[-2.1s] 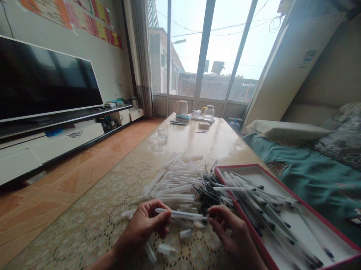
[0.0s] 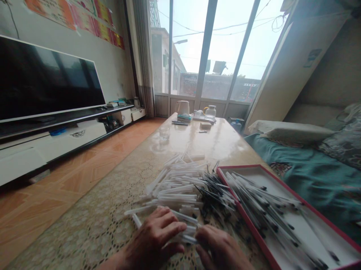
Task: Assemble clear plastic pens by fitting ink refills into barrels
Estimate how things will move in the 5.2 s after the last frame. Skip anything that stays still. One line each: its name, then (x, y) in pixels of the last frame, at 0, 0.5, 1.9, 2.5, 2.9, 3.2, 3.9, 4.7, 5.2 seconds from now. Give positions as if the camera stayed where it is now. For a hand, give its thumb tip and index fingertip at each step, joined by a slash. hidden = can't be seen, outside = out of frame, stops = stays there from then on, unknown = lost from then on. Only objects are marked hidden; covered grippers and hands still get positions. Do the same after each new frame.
clear plastic pen: (191, 239) (189, 248) (183, 225) (181, 217) stops
left hand: (187, 247)/(186, 232) (184, 248)/(175, 256) (184, 228)/(183, 225) (179, 217)/(177, 216) (180, 217)/(177, 216) (180, 217)/(177, 217) (180, 218)/(177, 216) (178, 214)/(175, 214) (180, 216)/(177, 216)
right hand: (202, 246)/(197, 249) (194, 253)/(200, 255) (204, 234)/(196, 233) (205, 224)/(202, 230) (205, 222)/(206, 235) (206, 220)/(207, 240) (206, 220)/(206, 236) (210, 218)/(211, 229) (207, 225)/(202, 218)

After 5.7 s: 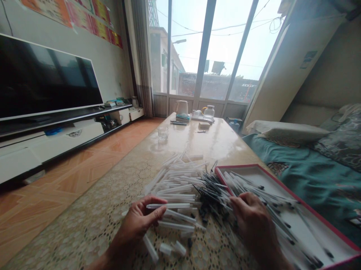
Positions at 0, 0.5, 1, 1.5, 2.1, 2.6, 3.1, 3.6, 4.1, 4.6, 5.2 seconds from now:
clear plastic pen: (168, 205) (176, 215) (176, 214) (176, 214) (176, 214) (176, 214) (176, 214) (176, 214) hidden hidden hidden
clear plastic pen: hidden hidden hidden (203, 210) (190, 243) (191, 242) (202, 220) (185, 235) (179, 217) stops
capped clear pen: hidden hidden (208, 268) (185, 244) stops
left hand: (169, 207)/(167, 206) (168, 216)/(172, 211) outside/(184, 264) (173, 224)/(176, 208) (186, 247)/(183, 245) (178, 234)/(167, 256) (166, 215)/(174, 203) (187, 240)/(186, 236) (175, 218)/(173, 216) stops
right hand: (232, 203)/(230, 206) (248, 199)/(247, 198) (248, 199)/(250, 203) (218, 223)/(215, 226) (194, 246)/(201, 255) (203, 242)/(210, 246) (206, 224)/(205, 232) (191, 246)/(188, 245) (206, 221)/(207, 242) (205, 220)/(207, 242) (203, 222)/(202, 235)

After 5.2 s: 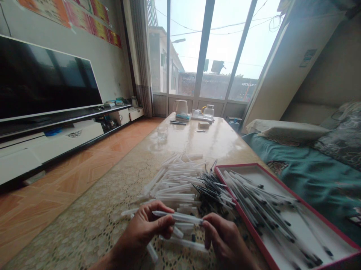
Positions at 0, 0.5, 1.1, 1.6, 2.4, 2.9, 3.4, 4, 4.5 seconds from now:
clear plastic pen: (178, 217) (177, 217) (178, 217) (178, 217) (177, 215) (169, 206) (174, 214) (175, 214) hidden
left hand: (175, 217)/(172, 215) (176, 218)/(172, 216) (176, 218)/(172, 216) (176, 218)/(172, 216) (175, 214)/(171, 214) (167, 208)/(166, 207) (166, 216)/(169, 211) (165, 212)/(169, 211) (172, 222)/(178, 204)
right hand: (202, 221)/(202, 234) (204, 221)/(205, 239) (203, 221)/(200, 232) (204, 220)/(204, 238) (205, 221)/(200, 215) (227, 205)/(222, 210) (250, 198)/(249, 198) (254, 203)/(255, 204) (211, 223)/(213, 233)

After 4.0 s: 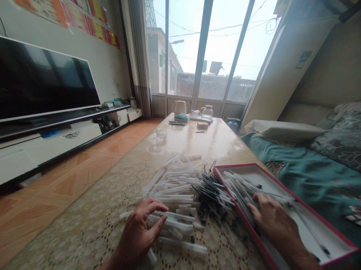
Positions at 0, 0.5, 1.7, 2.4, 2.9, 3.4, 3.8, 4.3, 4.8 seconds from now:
clear plastic pen: hidden (202, 215) (211, 219) (181, 228) (177, 221) stops
left hand: (165, 214)/(168, 213) (172, 223)/(177, 205) (166, 214)/(170, 203) (179, 229)/(177, 228) (174, 219)/(171, 220) stops
right hand: (253, 203)/(254, 204) (210, 224)/(212, 233) (215, 221)/(211, 225) (201, 232)/(196, 248) (202, 225)/(205, 245) (200, 226)/(200, 235) (200, 227)/(199, 227) (203, 223)/(203, 242) (200, 226)/(198, 226)

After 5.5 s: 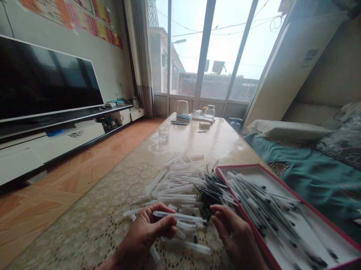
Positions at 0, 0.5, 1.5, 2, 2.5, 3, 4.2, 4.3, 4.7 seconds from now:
clear plastic pen: (178, 216) (167, 204) (176, 216) (176, 214) hidden hidden hidden hidden hidden
clear plastic pen: hidden hidden hidden hidden (218, 213) (190, 249) (205, 219) (196, 223) (186, 237)
left hand: (177, 216)/(173, 216) (166, 204)/(163, 204) (167, 216)/(171, 213) (167, 214)/(171, 214) (175, 228)/(181, 216) (187, 250)/(182, 248) (170, 213)/(173, 203) (180, 226)/(180, 214) (189, 242)/(191, 237)
right hand: (213, 217)/(210, 209) (222, 212)/(217, 216) (262, 206)/(261, 207) (264, 213)/(264, 217) (225, 216)/(220, 222) (190, 257)/(198, 261) (208, 224)/(207, 236) (203, 229)/(203, 239) (192, 249)/(189, 243)

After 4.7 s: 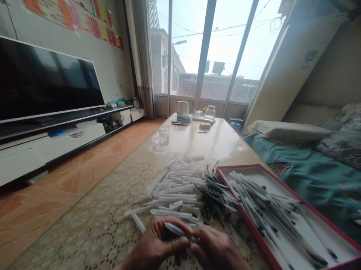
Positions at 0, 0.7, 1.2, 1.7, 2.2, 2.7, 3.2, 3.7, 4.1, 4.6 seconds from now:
clear plastic pen: (187, 236) (181, 223) (180, 220) (181, 220) (180, 220) (181, 220) (180, 220) (179, 218) (169, 209) (177, 214)
left hand: (190, 240)/(192, 236) (181, 223)/(179, 221) (181, 223)/(179, 221) (180, 220)/(179, 219) (181, 221)/(179, 219) (181, 222)/(179, 221) (181, 221)/(179, 219) (181, 219)/(178, 218) (172, 210)/(170, 208) (171, 215)/(173, 210)
right hand: (193, 248)/(190, 242) (205, 225)/(210, 246) (204, 227)/(206, 238) (207, 221)/(207, 241) (204, 224)/(202, 228) (206, 222)/(206, 240) (207, 221)/(209, 239) (210, 222)/(206, 220) (224, 211)/(218, 215) (247, 202)/(245, 201)

